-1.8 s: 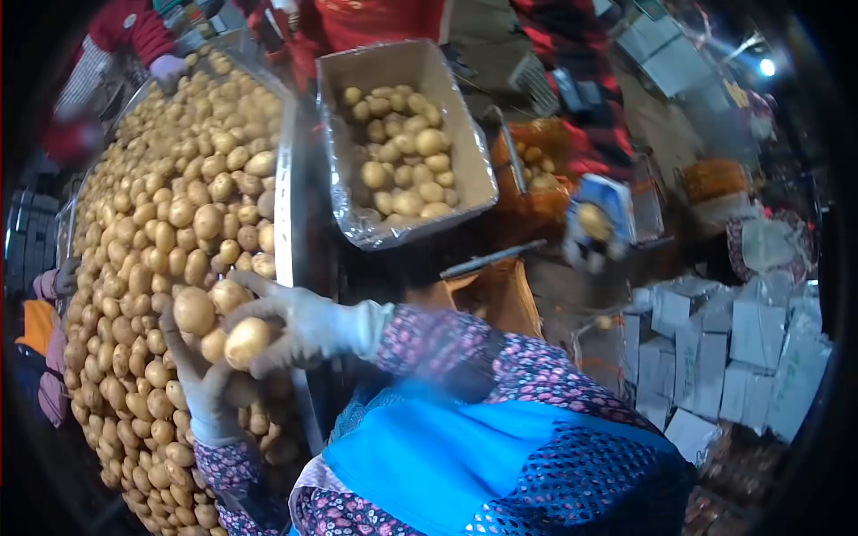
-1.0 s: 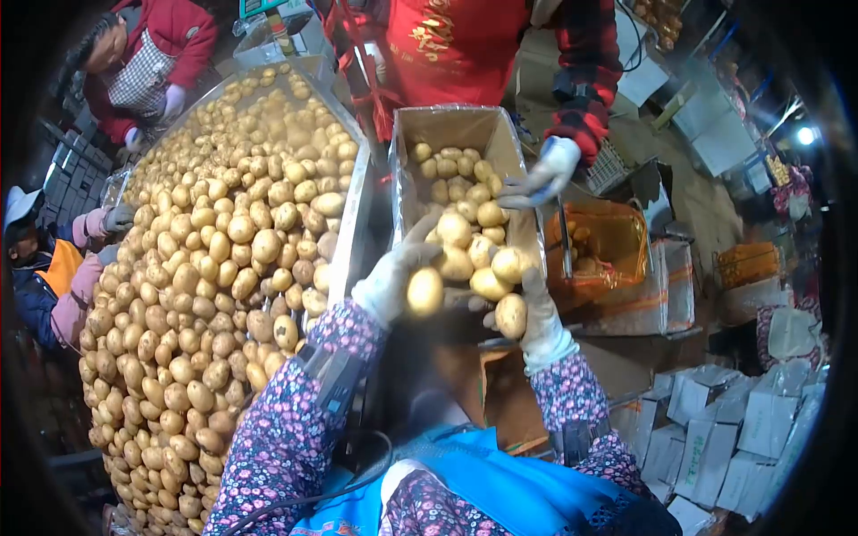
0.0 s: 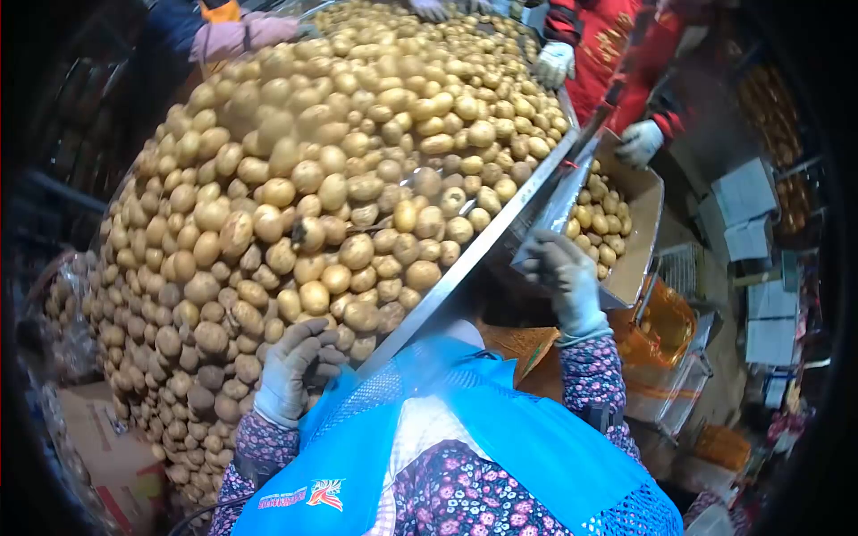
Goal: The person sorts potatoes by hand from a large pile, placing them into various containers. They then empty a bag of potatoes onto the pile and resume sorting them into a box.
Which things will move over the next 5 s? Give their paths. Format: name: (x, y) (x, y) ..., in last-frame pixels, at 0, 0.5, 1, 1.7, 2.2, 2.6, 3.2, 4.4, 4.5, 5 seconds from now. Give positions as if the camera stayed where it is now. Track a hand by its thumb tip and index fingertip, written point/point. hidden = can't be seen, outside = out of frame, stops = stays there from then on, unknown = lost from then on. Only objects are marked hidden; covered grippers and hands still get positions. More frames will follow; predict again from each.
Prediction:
left hand: (316, 342)/(323, 325) (336, 345)/(344, 337) (354, 334)/(358, 324) (360, 343)/(368, 329) (353, 339)/(359, 321) (331, 327)/(339, 315) (262, 192)/(253, 184) (386, 329)/(387, 293) (398, 334)/(405, 305) (366, 273)/(396, 276)
right hand: (546, 245)/(536, 234) (607, 225)/(608, 219) (662, 234)/(636, 218) (633, 361)/(631, 345) (575, 372)/(577, 362) (401, 222)/(395, 199) (352, 194)/(338, 170) (575, 385)/(586, 351) (570, 382)/(584, 355) (474, 138)/(482, 110)

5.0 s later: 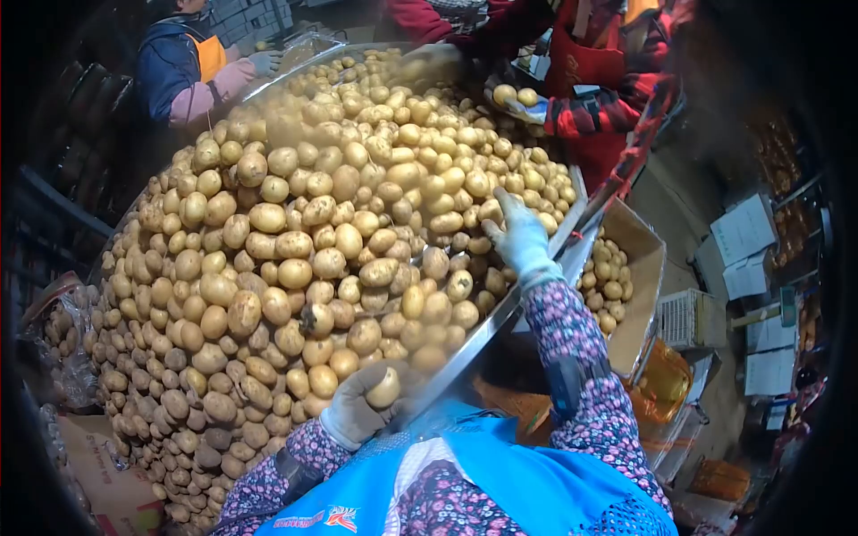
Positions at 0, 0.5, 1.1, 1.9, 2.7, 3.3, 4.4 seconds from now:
oval yellow potato: (383, 387) (379, 349) (388, 328) (596, 304) hidden hidden hidden
pair of yellow potatoes: hidden hidden (440, 314) (608, 319) hidden hidden hidden
bunch of three yellow potatoes: hidden hidden hidden hidden hidden (448, 290) (401, 351)
left hand: (376, 366)/(404, 367) (389, 335)/(392, 306) (393, 348)/(376, 299) (342, 365)/(324, 327) (334, 365)/(326, 356) (311, 289)/(294, 261) (269, 217)/(265, 209)
right hand: (485, 222)/(494, 192) (461, 185)/(448, 167) (453, 307)/(428, 284) (631, 307)/(609, 290) (349, 243)/(337, 218) (432, 249)/(424, 233) (396, 324)/(379, 307)

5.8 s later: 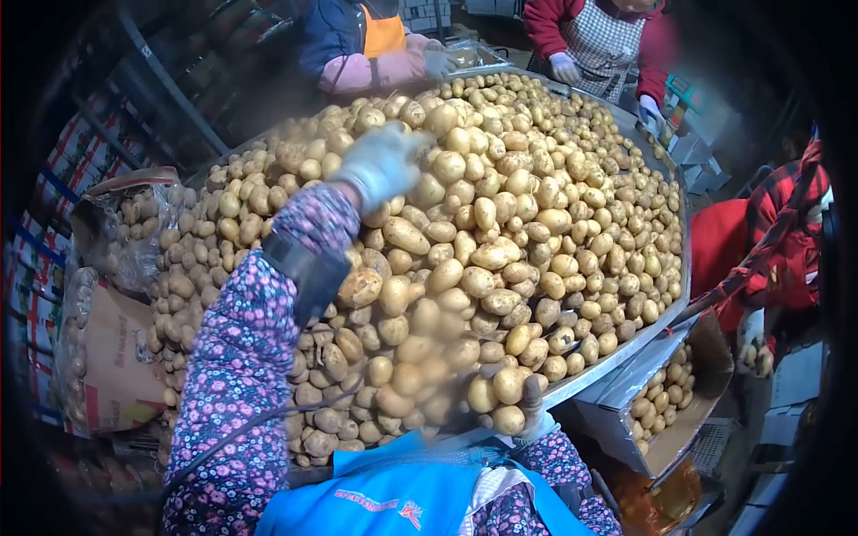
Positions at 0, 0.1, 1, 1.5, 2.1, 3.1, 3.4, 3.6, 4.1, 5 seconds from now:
bunch of three yellow potatoes: (500, 398) (499, 399) (499, 400) (532, 438) outside (633, 447) hidden hidden hidden hidden
pair of tan potatoes: hidden hidden (370, 192) (342, 185) (562, 525) hidden hidden hidden hidden hidden
left hand: (408, 166)/(424, 142) (420, 188)/(433, 182) (382, 196)/(378, 204) (351, 176)/(357, 186) (585, 518)/(569, 526) (399, 417)/(420, 410) (408, 416)/(419, 407) (406, 417)/(417, 409) (408, 415)/(419, 404) (395, 359)/(395, 331)
right hand: (544, 382)/(485, 372) (542, 382)/(481, 373) (543, 378)/(483, 370) (577, 431)/(526, 397) outside (665, 448)/(642, 427) (653, 413)/(665, 403) (615, 371)/(616, 359) (500, 274)/(481, 241) (429, 290)/(446, 270)

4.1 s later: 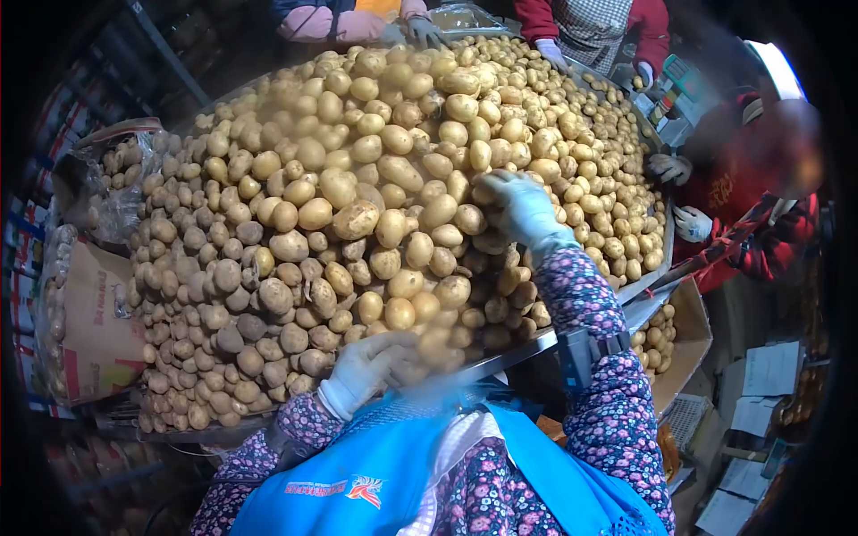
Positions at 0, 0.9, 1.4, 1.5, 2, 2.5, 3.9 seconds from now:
large blemished potato: (355, 220) (355, 220) (320, 229) (329, 236) hidden hidden hidden
smooth yellow potatoes: hidden (424, 214) (438, 211) (423, 218) (459, 183) (510, 248) hidden
small handful of yellow potatoes: hidden hidden hidden hidden hidden (318, 217) (594, 308)
left hand: (402, 350)/(411, 341) (390, 288)/(391, 259) (309, 212)/(326, 184) (306, 223)/(332, 195) (379, 240)/(388, 222) (354, 209)/(351, 192) (604, 307)/(598, 287)
right hand: (494, 213)/(476, 180) (423, 225)/(439, 209) (436, 235)/(427, 217) (426, 233)/(414, 218) (457, 201)/(439, 187) (540, 252)/(498, 217) (690, 390)/(683, 380)

